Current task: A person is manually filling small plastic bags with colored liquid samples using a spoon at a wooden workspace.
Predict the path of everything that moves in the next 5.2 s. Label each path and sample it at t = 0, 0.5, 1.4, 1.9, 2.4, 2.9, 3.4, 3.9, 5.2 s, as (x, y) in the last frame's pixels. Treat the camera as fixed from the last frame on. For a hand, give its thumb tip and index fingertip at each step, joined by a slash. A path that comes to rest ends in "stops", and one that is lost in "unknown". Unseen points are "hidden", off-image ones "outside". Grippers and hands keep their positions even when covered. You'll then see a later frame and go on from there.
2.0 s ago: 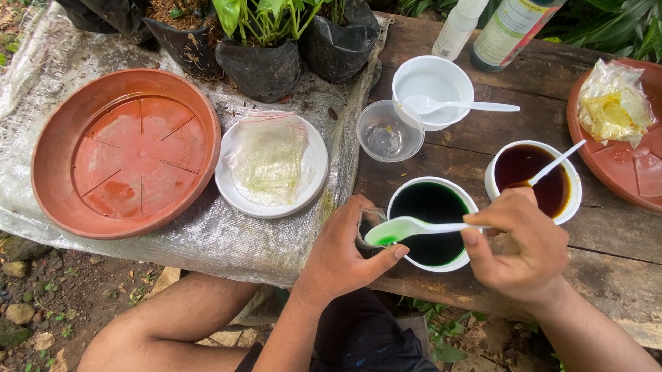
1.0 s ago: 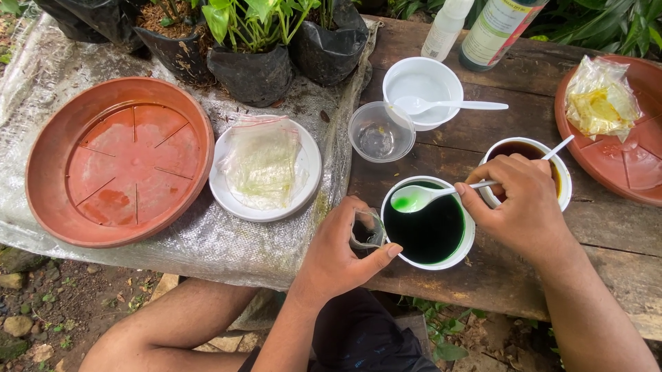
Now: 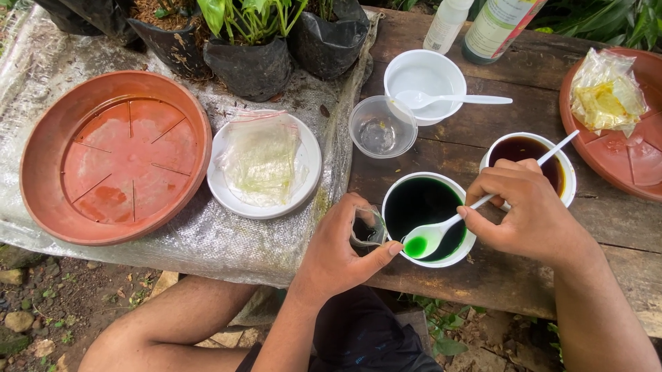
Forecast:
white plastic spoon with green stain: (440, 229) (424, 192) (399, 216) (408, 218) (435, 201) (432, 200) (425, 208) (424, 222) (427, 203)
right hand: (462, 210)/(470, 215) (467, 187)/(470, 187) (450, 222)/(451, 210) (464, 218)/(462, 210) (471, 179)/(489, 196) (463, 182)/(479, 193) (453, 190)/(468, 197) (448, 201)/(464, 210) (465, 188)/(474, 193)

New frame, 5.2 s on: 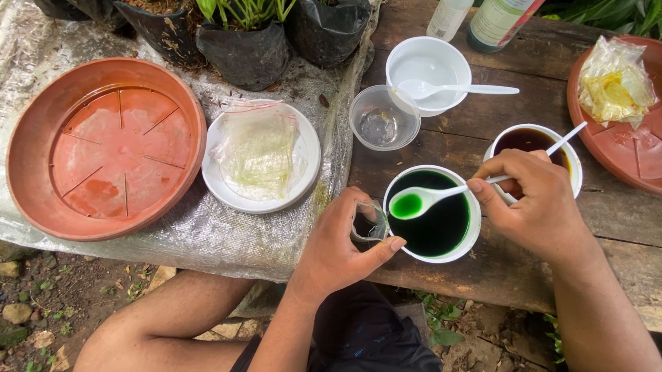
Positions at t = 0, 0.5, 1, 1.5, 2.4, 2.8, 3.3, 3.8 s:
white plastic spoon with green stain: (430, 196) (430, 186) (408, 206) (403, 212) (428, 202) (447, 192) (434, 192) (430, 205)
right hand: (469, 182)/(479, 186) (481, 184)/(488, 184) (467, 209)/(467, 198) (465, 215)/(465, 213) (494, 197)/(497, 196) (487, 170)/(505, 181) (471, 175)/(490, 184) (461, 187)/(478, 194)

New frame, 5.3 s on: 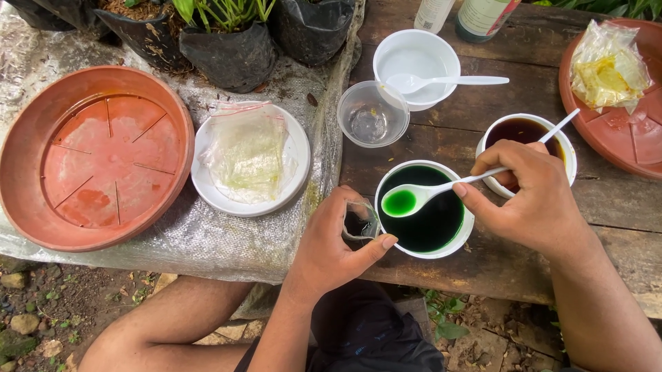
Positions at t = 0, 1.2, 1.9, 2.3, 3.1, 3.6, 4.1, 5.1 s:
white plastic spoon with green stain: (424, 193) (391, 202) (389, 216) (394, 219) (449, 179) (439, 178) (436, 188) (390, 191)
small clear plastic bag: (359, 222) (361, 228) (360, 237) (360, 233) (360, 221) (360, 222) (360, 222) (360, 227)
right hand: (457, 185)/(479, 184) (439, 206)/(442, 192) (436, 213)/(437, 207) (438, 233)/(438, 228) (486, 168)/(512, 177) (463, 166)/(486, 167) (457, 176)/(486, 174) (430, 192)/(446, 184)

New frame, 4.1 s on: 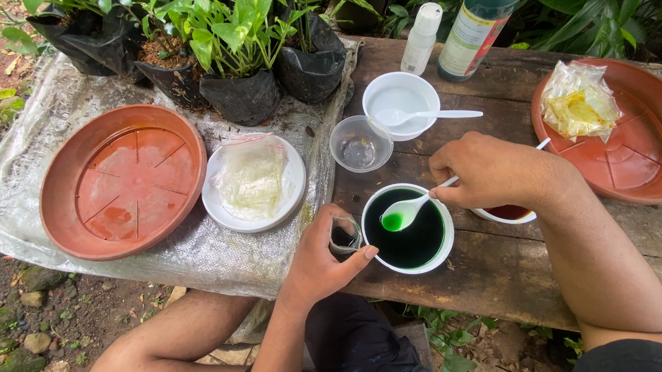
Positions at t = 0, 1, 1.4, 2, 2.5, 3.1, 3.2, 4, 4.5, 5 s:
white plastic spoon with green stain: (414, 206) (369, 206) (367, 214) (424, 198) (413, 202) (404, 219) (403, 226) (391, 202) (366, 209) (366, 218)
right hand: (432, 195)/(457, 193) (402, 206)/(418, 201) (404, 210)/(420, 206) (445, 191)/(478, 192) (431, 191)/(461, 194) (423, 207)/(443, 204) (421, 213)/(443, 209) (418, 195)/(446, 202) (401, 209)/(421, 204) (402, 213)/(420, 207)

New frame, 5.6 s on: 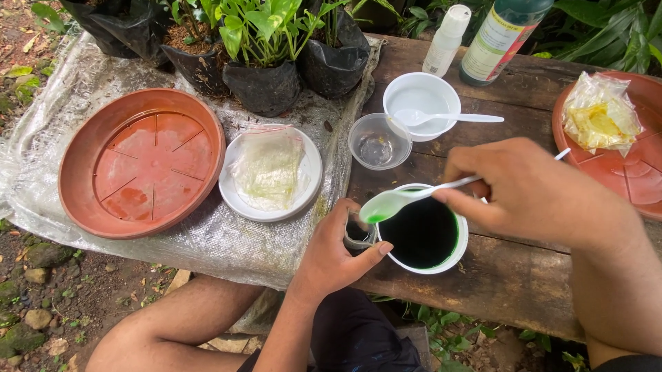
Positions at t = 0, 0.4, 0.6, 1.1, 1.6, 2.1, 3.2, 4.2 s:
white plastic spoon with green stain: (403, 198) (437, 203) (434, 201) (425, 203) (414, 222) (420, 224) (388, 204) (389, 211)
right hand: (438, 198)/(456, 198) (451, 193)/(492, 197) (447, 191)/(486, 196) (438, 195)/(473, 196) (428, 212)/(457, 209) (434, 213)/(464, 209) (418, 203)/(447, 200) (420, 209)/(447, 204)

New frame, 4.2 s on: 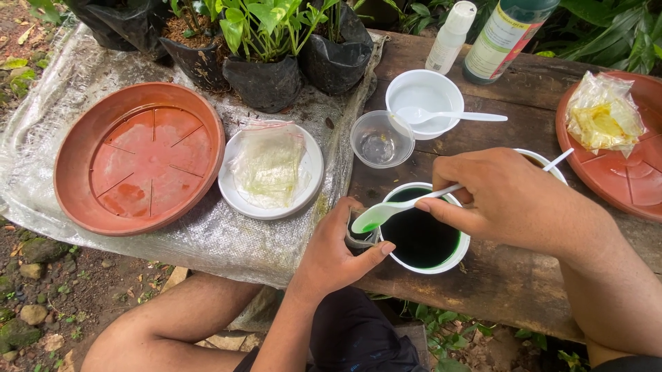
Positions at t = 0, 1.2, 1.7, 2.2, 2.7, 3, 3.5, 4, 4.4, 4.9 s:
white plastic spoon with green stain: (391, 210) (433, 205) (432, 209) (430, 207) (434, 208) (437, 206) (435, 209) (436, 210) (439, 201) (395, 203)
right hand: (423, 209)/(450, 204) (452, 199)/(492, 200) (446, 204)/(488, 202) (445, 200)/(490, 199) (449, 196)/(486, 196) (455, 195)/(487, 194) (453, 198)/(486, 196) (453, 199)/(487, 196) (454, 188)/(500, 193) (425, 201)/(448, 198)

